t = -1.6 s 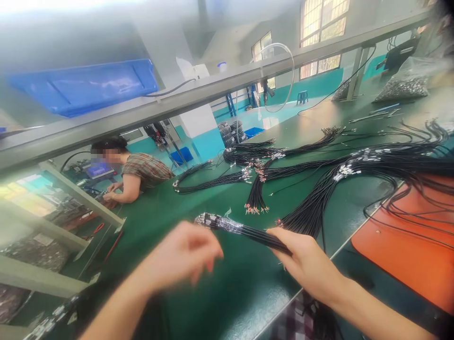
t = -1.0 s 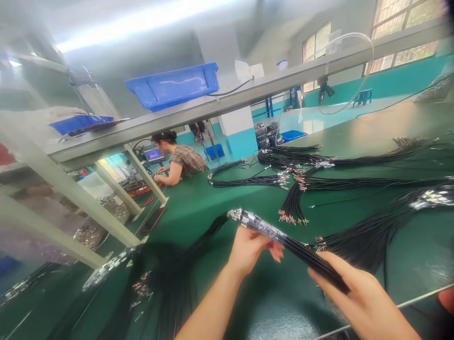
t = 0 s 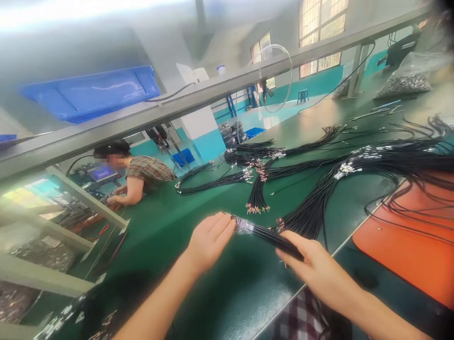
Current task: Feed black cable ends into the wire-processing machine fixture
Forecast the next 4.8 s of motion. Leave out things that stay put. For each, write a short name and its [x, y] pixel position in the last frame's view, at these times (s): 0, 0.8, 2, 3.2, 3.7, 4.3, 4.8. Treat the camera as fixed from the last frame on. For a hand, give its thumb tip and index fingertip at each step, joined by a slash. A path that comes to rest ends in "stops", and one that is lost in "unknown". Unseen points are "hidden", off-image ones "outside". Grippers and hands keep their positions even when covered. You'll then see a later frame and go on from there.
bundle of black cables with white labels: [233, 222] [233, 228] [227, 225] [229, 243] [221, 236] [232, 224] [230, 233]
clear plastic wrap: [244, 226] [246, 233] [243, 231] [246, 251] [243, 252] [255, 236] [257, 251]
left hand: [233, 232]/[238, 231] [239, 229]/[249, 225] [231, 228]/[239, 229] [230, 229]/[237, 238] [247, 253]/[248, 244] [249, 272]/[251, 284] [260, 248]/[259, 254]
right hand: [276, 249]/[269, 249] [276, 262]/[271, 266] [274, 260]/[265, 255] [264, 273]/[259, 268] [261, 272]/[249, 263] [266, 256]/[264, 261] [274, 273]/[275, 274]

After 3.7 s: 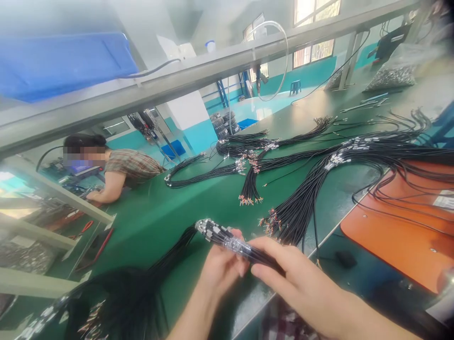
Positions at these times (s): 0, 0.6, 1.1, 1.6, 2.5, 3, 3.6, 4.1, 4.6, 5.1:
bundle of black cables with white labels: [213, 230] [224, 217] [223, 227] [220, 234] [237, 246] [236, 250] [237, 244] [242, 251] [250, 258] [248, 253]
clear plastic wrap: [236, 246] [248, 228] [251, 244] [244, 257] [260, 272] [259, 282] [257, 275] [264, 283] [281, 309] [269, 290]
left hand: [241, 247]/[241, 237] [243, 266]/[245, 277] [254, 240]/[253, 246] [259, 246]/[258, 251] [284, 299]/[278, 269] [284, 315]/[281, 281] [277, 301]/[274, 273] [285, 310]/[286, 293] [296, 312]/[286, 308] [291, 316]/[288, 295]
right hand: [255, 265]/[243, 256] [261, 249]/[258, 253] [269, 266]/[270, 267] [267, 284]/[260, 280] [270, 243]/[269, 249] [263, 270]/[270, 277] [257, 264]/[265, 272] [275, 278]/[272, 275] [304, 326]/outside [279, 294]/[269, 285]

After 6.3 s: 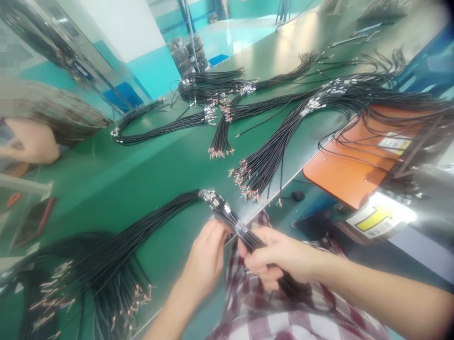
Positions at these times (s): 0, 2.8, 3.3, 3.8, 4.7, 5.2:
bundle of black cables with white labels: [217, 203] [313, 130] [330, 132] [299, 93] [290, 103] [291, 94]
left hand: [228, 234]/[238, 239] [298, 108]/[291, 106] [311, 103]/[305, 100] unknown

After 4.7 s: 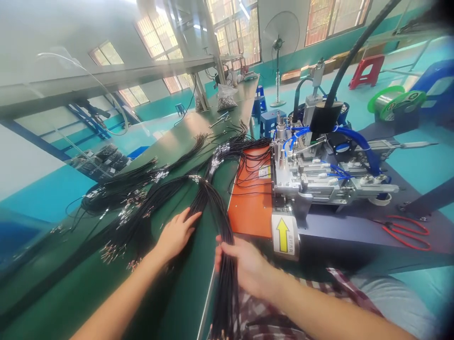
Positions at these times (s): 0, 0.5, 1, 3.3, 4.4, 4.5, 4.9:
single black cable: hidden hidden hidden [214, 173] [226, 179] stops
left hand: [196, 226]/[202, 214] [207, 208]/[214, 207] [217, 212]/[222, 220] [203, 200]/[199, 194] [282, 211]/[282, 216] [282, 211]/[281, 215] [281, 219]/[280, 226]
right hand: [217, 245]/[218, 241] [214, 245]/[216, 242] [246, 255]/[243, 259] [259, 248]/[254, 247] [288, 216]/[288, 217] [287, 215]/[286, 217] [283, 214]/[281, 217]

